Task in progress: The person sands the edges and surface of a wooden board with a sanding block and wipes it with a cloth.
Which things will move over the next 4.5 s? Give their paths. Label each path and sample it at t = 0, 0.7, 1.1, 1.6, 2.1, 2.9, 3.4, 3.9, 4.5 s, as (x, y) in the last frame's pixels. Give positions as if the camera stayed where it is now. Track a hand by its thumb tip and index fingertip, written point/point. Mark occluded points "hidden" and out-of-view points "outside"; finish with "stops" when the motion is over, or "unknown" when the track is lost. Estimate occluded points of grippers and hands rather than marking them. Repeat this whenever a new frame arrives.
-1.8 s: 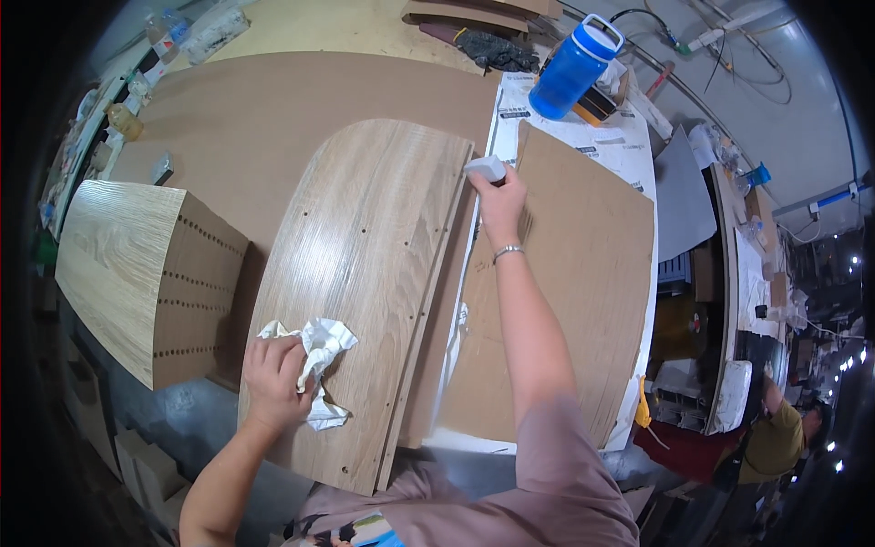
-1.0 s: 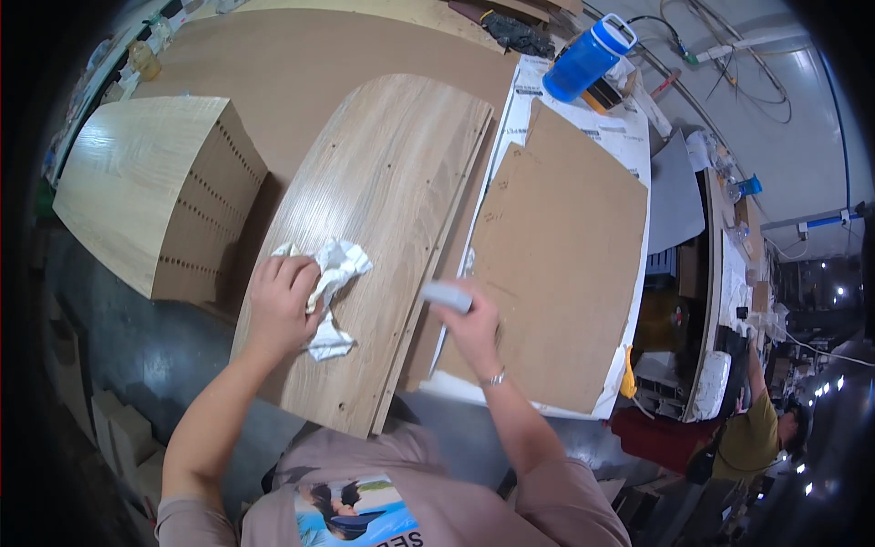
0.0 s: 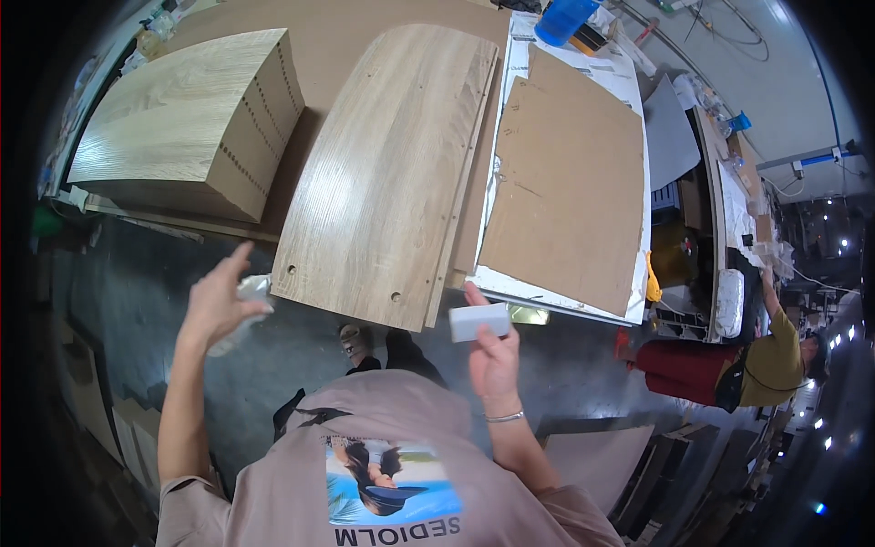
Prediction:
white cloth: (246, 304) (281, 317) (225, 312) (161, 269) (80, 191) (84, 199) (101, 208) (117, 179) (123, 162)
gray sanding block: (480, 321) (415, 322) (520, 275) (416, 189) (375, 199) (156, 43) (71, 171) (81, 152) (86, 133)
wooden board with drilled holes: (387, 167) (407, 160) (508, 84) stops
left hand: (269, 306)/(253, 239) (308, 303)/(293, 239) (212, 292)/(207, 278) (129, 258)/(125, 249) (69, 179)/(71, 178) (69, 196)/(69, 191) (81, 203)/(82, 199) (93, 179)/(93, 172) (83, 141)/(80, 122)
right hand: (488, 321)/(484, 295) (406, 329)/(413, 316) (514, 273)/(518, 257) (410, 187)/(416, 185) (365, 195)/(378, 193) (147, 51)/(163, 38) (70, 180)/(70, 168) (80, 158)/(82, 148) (91, 135)/(93, 120)

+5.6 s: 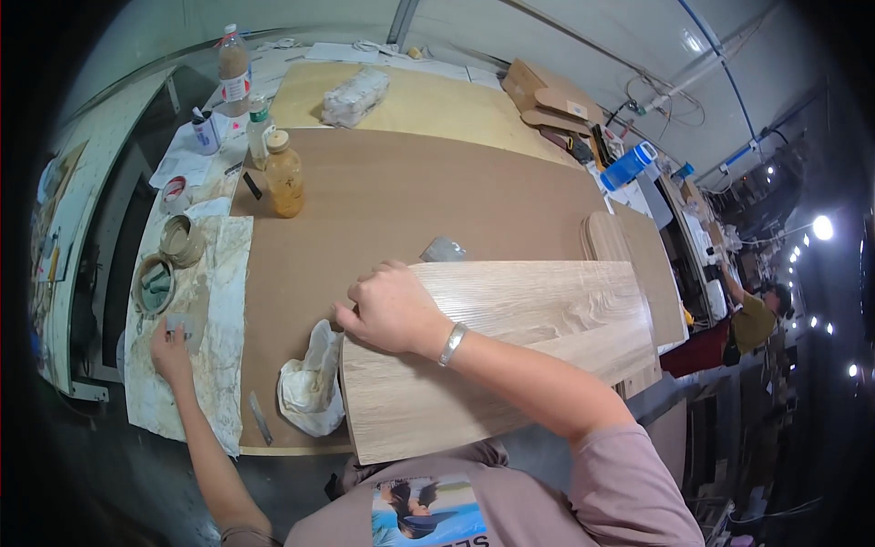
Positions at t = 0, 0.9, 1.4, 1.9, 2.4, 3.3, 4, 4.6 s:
white cloth: (312, 386) (312, 386) (312, 386) (312, 386) (312, 386) (318, 371) (272, 396) (260, 365)
gray sanding block: (178, 327) (253, 363) (342, 462) (333, 424) (328, 336) (341, 287) (453, 235) (575, 242)
left hand: (179, 328)/(167, 317) (237, 363)/(247, 352) (347, 471)/(331, 444) (334, 432)/(327, 405) (332, 348)/(325, 318) (321, 400)/(320, 375) (260, 426)/(252, 403) (246, 406)/(237, 378)
right hand: (345, 308)/(374, 313) (351, 301)/(377, 306) (348, 300)/(374, 307) (347, 298)/(377, 308) (348, 287)/(376, 300) (348, 307)/(373, 293) (452, 251)/(469, 246) (567, 253)/(579, 251)

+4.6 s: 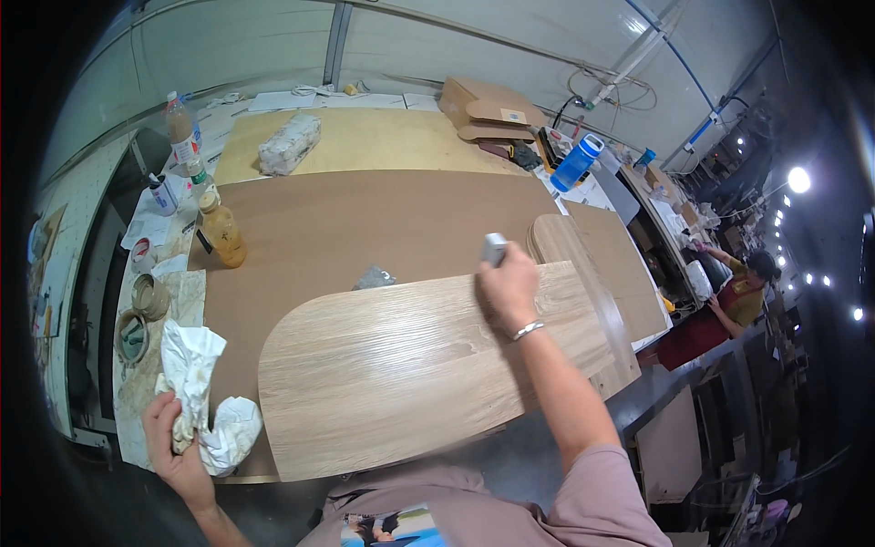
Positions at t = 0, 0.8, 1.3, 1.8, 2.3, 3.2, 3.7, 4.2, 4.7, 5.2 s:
white cloth: (202, 397) (349, 342) (559, 281) (327, 320) (375, 290) (383, 278) (379, 286) (381, 284) (381, 285) (381, 293)
gray sanding block: (494, 249) (592, 253) (590, 255) (589, 253) (594, 257) (590, 251) (458, 264) (456, 263) (501, 243) (534, 278)
left hand: (191, 430)/(178, 404) (321, 368)/(337, 334) (554, 281)/(557, 264) (308, 303)/(316, 286) (341, 305)/(349, 293) (369, 271)/(366, 262) (363, 286)/(358, 278) (366, 286)/(359, 279) (365, 285)/(363, 274) (376, 297)/(367, 288)
right hand: (486, 261)/(500, 257) (580, 255)/(587, 257) (585, 252)/(589, 260) (582, 250)/(588, 256) (584, 251)/(588, 255) (579, 252)/(584, 254) (462, 279)/(457, 258) (459, 275)/(458, 258) (492, 257)/(496, 246) (528, 285)/(529, 273)

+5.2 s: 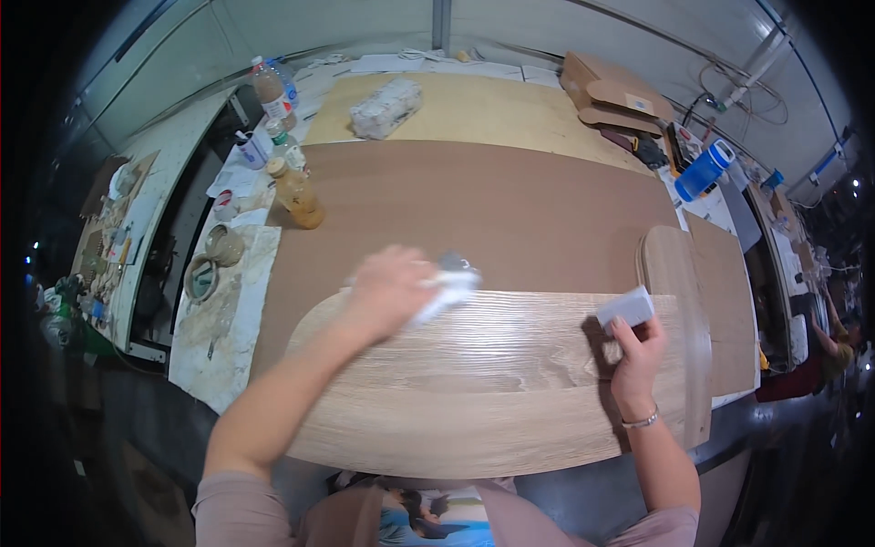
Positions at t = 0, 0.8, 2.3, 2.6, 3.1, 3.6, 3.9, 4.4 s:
white cloth: (437, 291) (326, 327) (397, 412) (484, 410) (533, 372) stops
gray sanding block: (625, 310) (633, 307) (664, 443) (712, 341) (681, 274) (683, 282) (685, 344) (659, 268)
left hand: (435, 291)/(428, 279) (305, 323)/(293, 296) (372, 417)/(383, 398) (453, 427)/(473, 405) (510, 405)/(527, 380) stops
right hand: (615, 318)/(622, 302) (627, 313)/(632, 298) (650, 444)/(659, 433) (706, 346)/(709, 337) (673, 283)/(673, 270) (675, 295)/(674, 282) (682, 350)/(680, 337) (660, 278)/(662, 264)

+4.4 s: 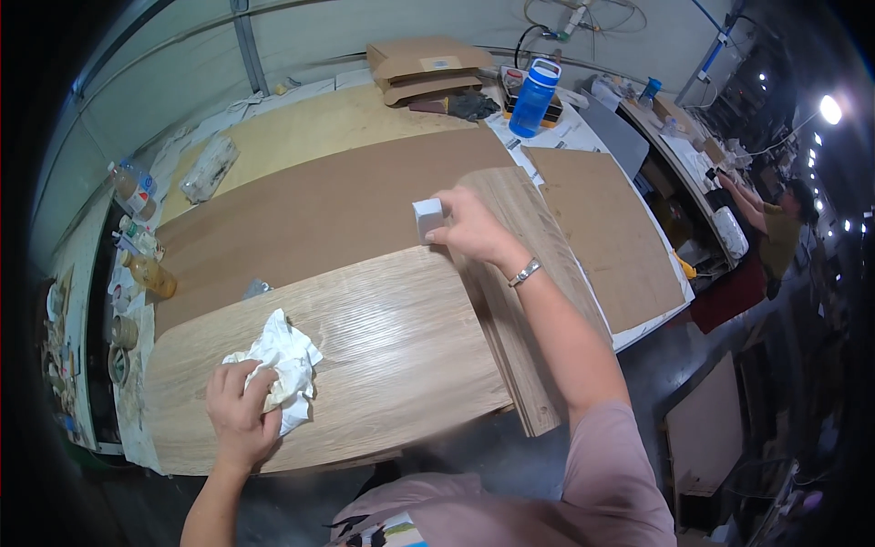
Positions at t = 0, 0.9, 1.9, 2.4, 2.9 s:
gray sanding block: (429, 220) (425, 215) (464, 219) (495, 290) (559, 365)
right hand: (432, 231)/(433, 214) (427, 232)/(439, 221) (455, 232)/(458, 219) (486, 308)/(485, 291) (545, 384)/(547, 363)

